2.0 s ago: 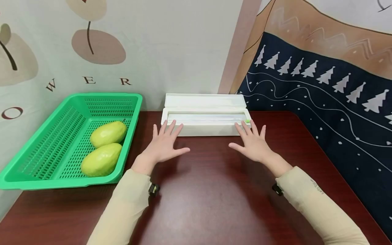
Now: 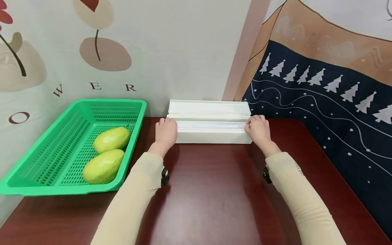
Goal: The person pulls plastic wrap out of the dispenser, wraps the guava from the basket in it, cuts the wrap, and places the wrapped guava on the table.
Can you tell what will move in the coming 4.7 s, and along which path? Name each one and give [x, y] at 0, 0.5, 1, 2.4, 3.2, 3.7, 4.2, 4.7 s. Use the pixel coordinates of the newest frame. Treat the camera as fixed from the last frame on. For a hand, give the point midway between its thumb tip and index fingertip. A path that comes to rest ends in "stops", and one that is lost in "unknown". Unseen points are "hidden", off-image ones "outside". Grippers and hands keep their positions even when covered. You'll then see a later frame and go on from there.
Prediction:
clear plastic wrap sheet: [211, 127] [212, 126] [214, 125] [212, 121] [211, 119] [211, 114] [214, 110] [213, 105]
left hand: [170, 126] [174, 126] [174, 124] [171, 116] [166, 106] [163, 99] [162, 91] [160, 82]
right hand: [244, 125] [244, 119] [245, 115] [243, 113] [250, 105] [255, 99] [261, 91] [268, 83]

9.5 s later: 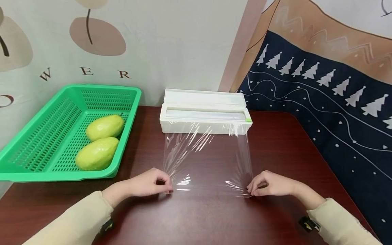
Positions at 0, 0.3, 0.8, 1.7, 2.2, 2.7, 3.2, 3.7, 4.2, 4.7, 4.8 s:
green guava: [97, 154] [97, 154] [97, 154] [97, 154] [97, 154] [97, 154] [98, 154] [98, 153] [95, 140] [99, 131] [105, 129]
left hand: [164, 193] [163, 198] [166, 183] [166, 172] [170, 162] [118, 127] [94, 149] [94, 148] [89, 135] [95, 122] [101, 121]
right hand: [248, 195] [244, 198] [244, 198] [237, 177] stops

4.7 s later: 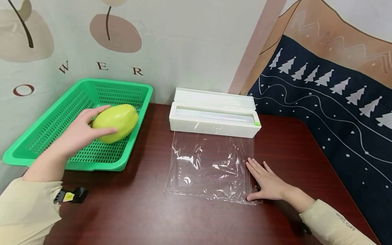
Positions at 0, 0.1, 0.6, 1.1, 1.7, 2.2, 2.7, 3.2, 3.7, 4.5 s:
green guava: [115, 124] [122, 123] [162, 123] [192, 129] [210, 149] [212, 161] [212, 165] stops
left hand: [108, 116] [114, 115] [155, 116] [185, 124] [205, 145] [209, 158] [209, 162] [208, 162] [205, 159] [200, 161]

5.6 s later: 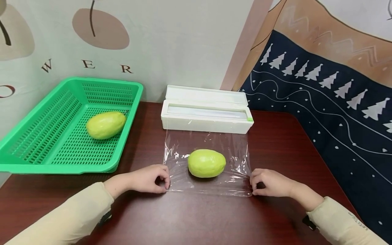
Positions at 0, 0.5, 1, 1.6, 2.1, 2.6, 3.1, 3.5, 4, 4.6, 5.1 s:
clear plastic wrap sheet: [207, 163] [208, 161] [207, 158] [207, 156] [207, 150] [208, 147] [206, 145] [206, 142] [204, 146] [205, 142] [204, 141]
green guava: [206, 163] [206, 163] [206, 163] [206, 163] [207, 154] [206, 151] [205, 147] [205, 144] [204, 150] [206, 143] [205, 142]
left hand: [160, 191] [159, 185] [158, 181] [156, 180] [158, 164] [161, 144] [161, 135] [164, 135] [165, 136] [162, 132] [163, 128]
right hand: [249, 194] [251, 191] [254, 185] [256, 180] [253, 166] [251, 153] [244, 144] [241, 143] [224, 147] [229, 141] [226, 143]

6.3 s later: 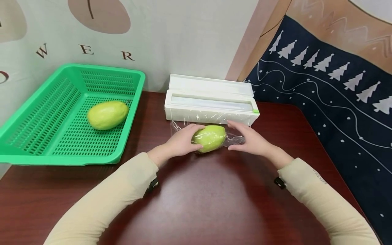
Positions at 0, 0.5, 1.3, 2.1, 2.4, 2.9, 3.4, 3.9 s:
clear plastic wrap sheet: [209, 135] [210, 137] [210, 137] [210, 131] [210, 129] [210, 127] stops
green guava: [209, 139] [210, 141] [208, 141] [208, 134] [209, 132] [209, 129] stops
left hand: [199, 137] [201, 137] [200, 131] [197, 119] [201, 133] [200, 129] [198, 127] [198, 126]
right hand: [223, 134] [214, 137] [215, 134] [209, 137] [209, 134] [208, 129] [209, 128] [211, 127]

